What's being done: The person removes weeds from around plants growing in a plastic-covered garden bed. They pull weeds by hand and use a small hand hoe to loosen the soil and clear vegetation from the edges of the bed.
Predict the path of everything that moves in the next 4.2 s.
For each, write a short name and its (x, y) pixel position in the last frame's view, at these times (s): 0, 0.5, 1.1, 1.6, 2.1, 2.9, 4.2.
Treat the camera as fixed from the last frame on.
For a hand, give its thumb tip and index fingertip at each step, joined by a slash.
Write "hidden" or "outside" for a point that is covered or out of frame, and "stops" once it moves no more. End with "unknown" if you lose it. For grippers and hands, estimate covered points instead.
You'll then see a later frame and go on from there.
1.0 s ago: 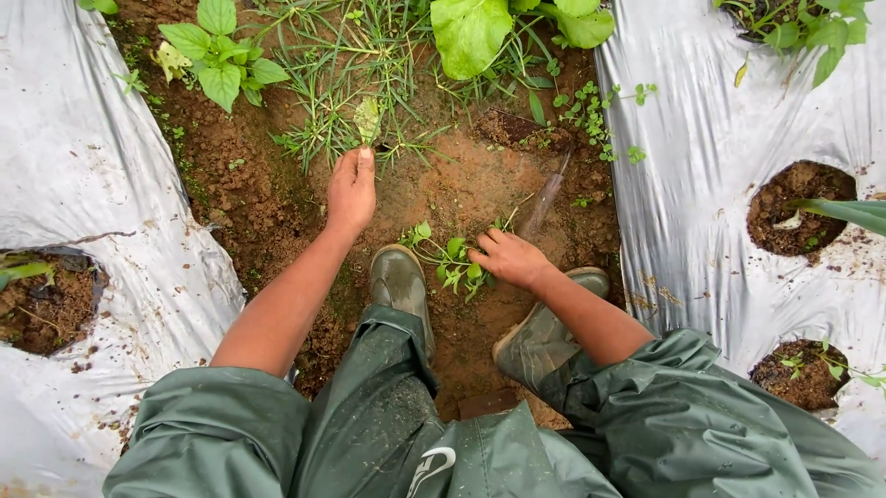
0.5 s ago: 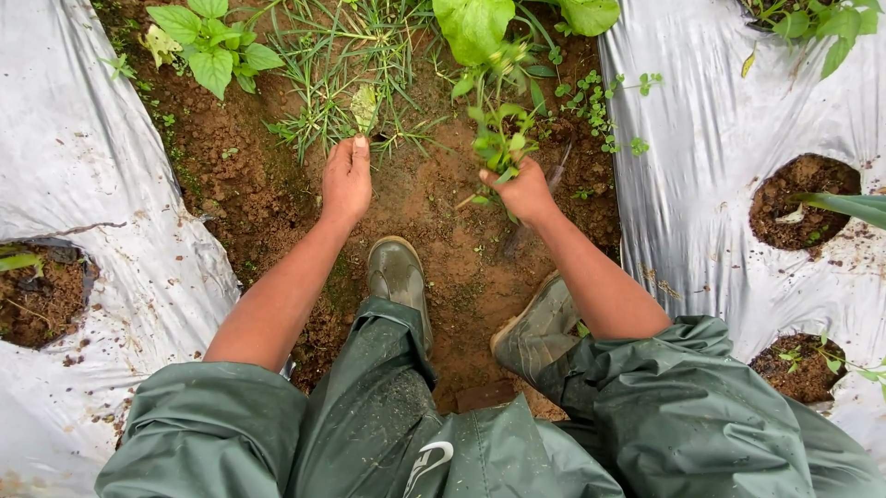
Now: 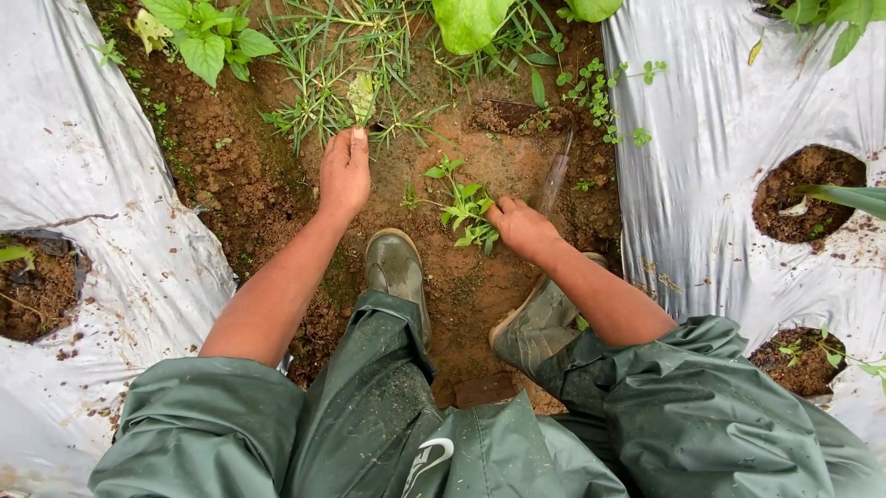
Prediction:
bunch of leafy green weeds: (467, 212) (468, 211) (459, 227) (401, 173) (388, 183) (429, 158) (409, 166)
right hand: (506, 223)/(495, 214) (502, 224)/(498, 214) (494, 238)/(487, 228) (432, 202)/(425, 186) (419, 204)/(413, 198) (458, 174)/(453, 168) (440, 196)/(442, 190)

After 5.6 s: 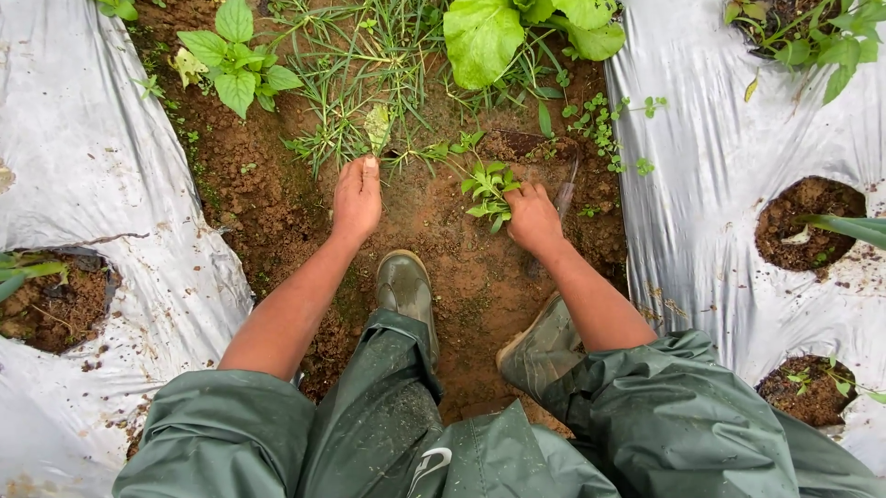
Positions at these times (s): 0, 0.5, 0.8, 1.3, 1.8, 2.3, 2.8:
bunch of leafy green weeds: (489, 191) (463, 227) (449, 201) (414, 225) (463, 198) (514, 114) (259, 329)
left hand: (371, 161)/(377, 172) (372, 162)/(379, 170) (373, 164)/(379, 169) (383, 167)/(385, 167) (486, 238)/(484, 153) (547, 137)/(512, 81) (288, 299)/(254, 247)
right hand: (516, 213)/(508, 197) (491, 230)/(485, 227) (476, 210)/(470, 199) (446, 223)/(440, 218) (489, 180)/(474, 167) (518, 131)/(513, 102) (281, 387)/(202, 273)

